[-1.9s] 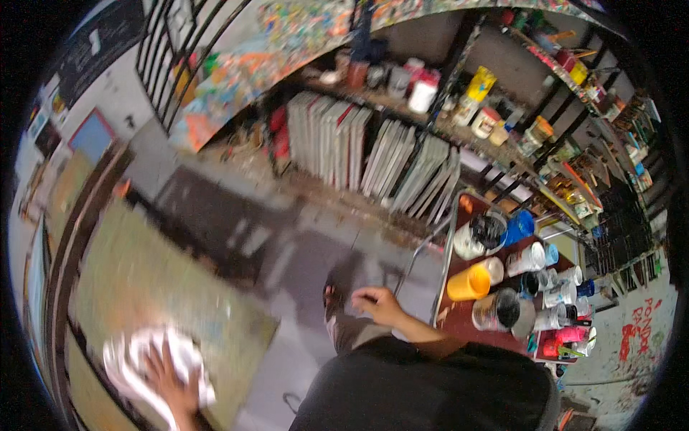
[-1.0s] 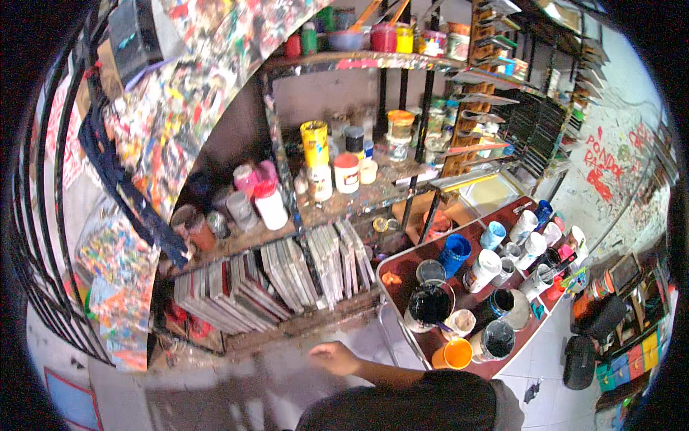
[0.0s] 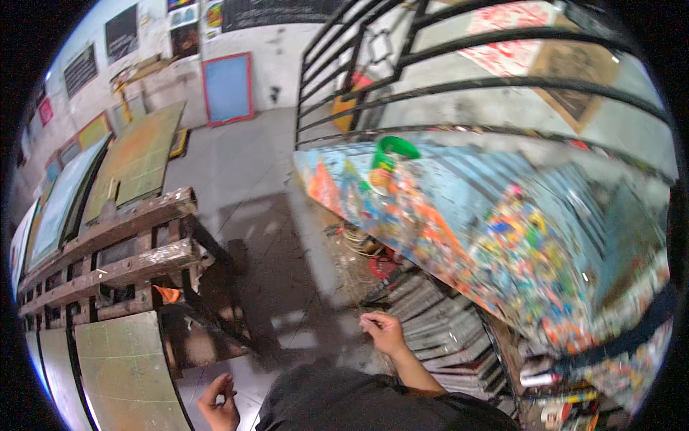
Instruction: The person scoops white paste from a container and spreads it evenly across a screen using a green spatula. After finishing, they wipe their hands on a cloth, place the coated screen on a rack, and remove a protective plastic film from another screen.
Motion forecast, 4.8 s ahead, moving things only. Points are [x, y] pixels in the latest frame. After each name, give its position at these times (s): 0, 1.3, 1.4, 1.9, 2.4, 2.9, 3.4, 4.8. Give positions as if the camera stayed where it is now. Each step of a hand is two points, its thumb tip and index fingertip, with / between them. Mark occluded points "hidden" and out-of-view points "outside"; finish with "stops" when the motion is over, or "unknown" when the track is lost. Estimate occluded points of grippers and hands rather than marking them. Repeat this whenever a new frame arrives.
left hand: [229, 391]/[220, 376] [210, 116]/[206, 116] [209, 114]/[205, 115] [192, 106]/[186, 109] [159, 133]/[155, 139] [142, 168]/[142, 170] [126, 183]/[127, 186] [80, 183]/[81, 185]
right hand: [361, 323]/[360, 318] [281, 114]/[282, 117] [283, 111]/[285, 114] [241, 81]/[242, 83] [184, 92]/[185, 92] [150, 107]/[151, 108] [117, 125]/[118, 126] [97, 127]/[97, 124]

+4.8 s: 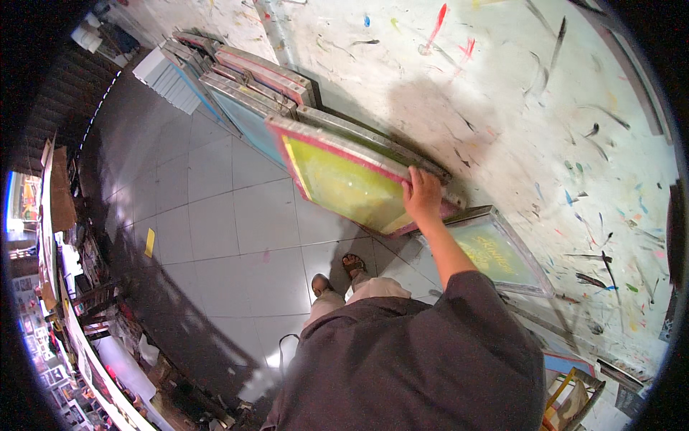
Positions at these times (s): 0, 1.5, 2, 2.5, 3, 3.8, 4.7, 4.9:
bright blue screen with red frame and tan patch: [196, 91] [196, 91] [196, 91] [199, 79] [181, 87] [164, 129] [170, 77] [172, 77]
left hand: [278, 374]/[279, 375] [312, 361]/[315, 362] [204, 308]/[210, 310] [178, 287]/[181, 291] [137, 264]/[140, 269] [106, 272]/[109, 279] [164, 244]/[167, 251] [172, 250]/[176, 256]
right hand: [403, 184]/[412, 168] [376, 162]/[379, 152] [209, 154]/[211, 151] [188, 61]/[196, 55] [170, 86]/[171, 86] [136, 159]/[138, 159] [182, 71]/[185, 71] [191, 64]/[195, 63]

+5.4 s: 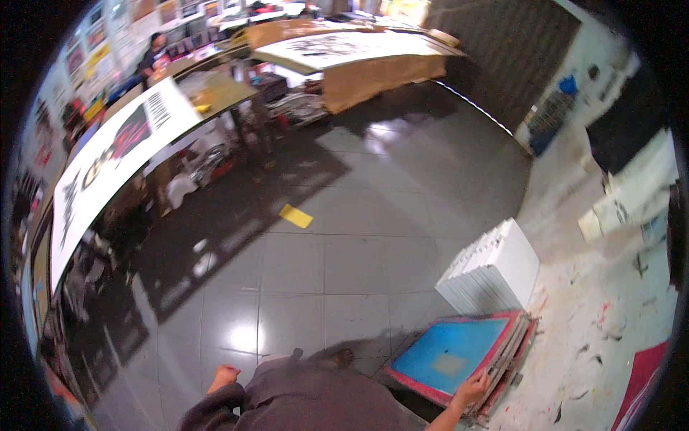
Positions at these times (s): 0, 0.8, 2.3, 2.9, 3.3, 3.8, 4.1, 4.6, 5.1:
bright blue screen with red frame and tan patch: [450, 353] hidden [354, 394] stops
small thin wooden stick: hidden hidden [42, 306] [44, 292] hidden hidden hidden hidden hidden
left hand: [240, 371]/[235, 373] outside outside unknown
right hand: [481, 373]/[483, 369] [162, 348]/[164, 345] [43, 309]/[45, 306] [43, 287]/[46, 286] unknown

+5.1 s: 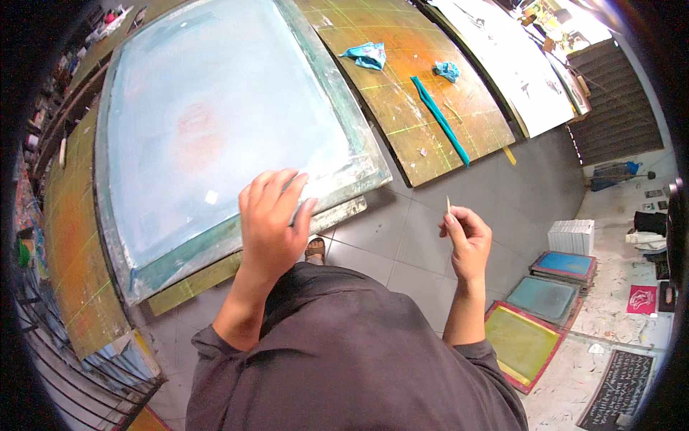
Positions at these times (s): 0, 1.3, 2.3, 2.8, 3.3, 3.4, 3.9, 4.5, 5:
small thin wooden stick: [448, 206] [423, 139] [475, 143] [459, 108] stops
clear plastic film strip: [312, 185] [305, 186] [328, 171] [334, 171] [321, 166] [297, 173] [279, 185] [305, 188] [301, 195]
left hand: [307, 202]/[303, 178] [289, 196]/[283, 174] [354, 178]/[345, 170] [329, 166]/[320, 167] [307, 166]/[307, 167] [276, 173]/[279, 174] [235, 204]/[245, 195] [290, 171]/[293, 190] [283, 197]/[291, 203]
right hand: [448, 217]/[445, 215] [427, 148]/[421, 147] [475, 148]/[471, 146] [464, 108]/[469, 99] [494, 129]/[495, 120] [494, 133]/[494, 124] [471, 142]/[469, 131] [315, 111]/[322, 82] [301, 118]/[311, 96]

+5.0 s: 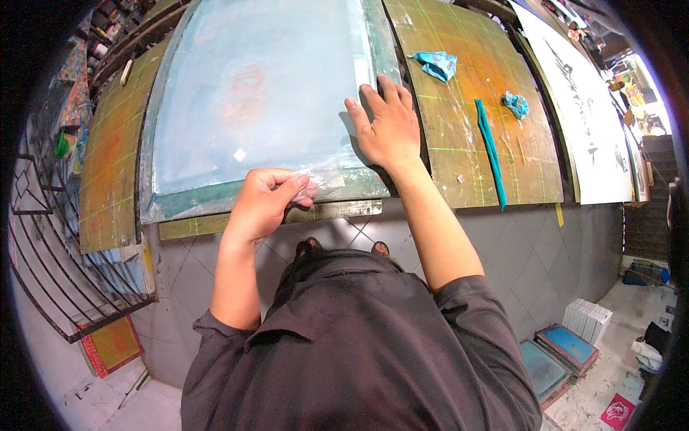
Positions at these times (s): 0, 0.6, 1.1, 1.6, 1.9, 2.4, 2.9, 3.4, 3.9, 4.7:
clear plastic film strip: [324, 179] [311, 184] [290, 186] [262, 192] [250, 195] [234, 204] [227, 207] [220, 208] [215, 210] [204, 207]
left hand: [306, 175]/[313, 184] [277, 194]/[285, 205] [252, 195]/[259, 208] [220, 204]/[224, 217] [200, 210]/[204, 219] [177, 226]/[181, 234] [168, 229]/[172, 235] [162, 228]/[166, 231] [155, 232]/[157, 234] [145, 241]/[150, 243]
right hand: [350, 107]/[367, 88] [351, 110]/[369, 87] [358, 110]/[370, 89] [367, 108]/[379, 85] [368, 107]/[389, 73] [373, 107]/[394, 72] [374, 106]/[396, 72] stops

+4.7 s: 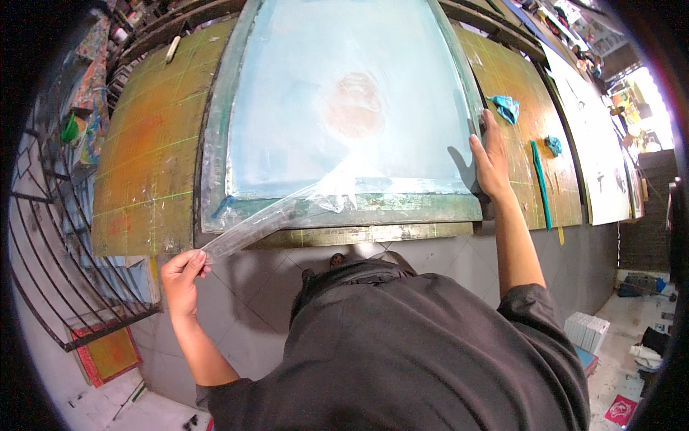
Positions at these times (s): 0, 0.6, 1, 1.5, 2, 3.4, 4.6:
clear plastic film strip: [278, 215] [272, 197] [274, 195] [264, 183] [267, 182] [261, 185] [277, 178]
left hand: [198, 250]/[202, 252] [175, 254]/[192, 231] [210, 236]/[211, 226] [175, 215]/[175, 201] [174, 204]/[157, 192] [162, 208]/[170, 188] [199, 181]/[194, 173]
right hand: [472, 137]/[489, 111] [496, 129]/[493, 108] [533, 135]/[511, 115] [575, 177]/[555, 146] [565, 196]/[551, 164] [196, 157]/[188, 172] [207, 161]/[200, 164]

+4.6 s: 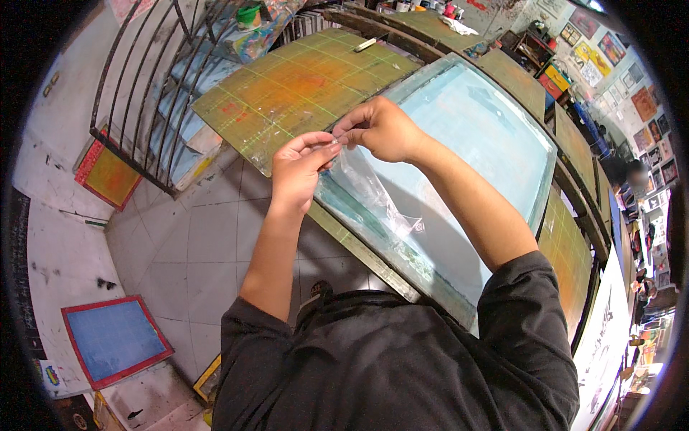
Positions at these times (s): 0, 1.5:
left hand: [331, 144]/[331, 137] [355, 144]/[354, 144]
right hand: [344, 139]/[338, 136] [365, 136]/[348, 133]

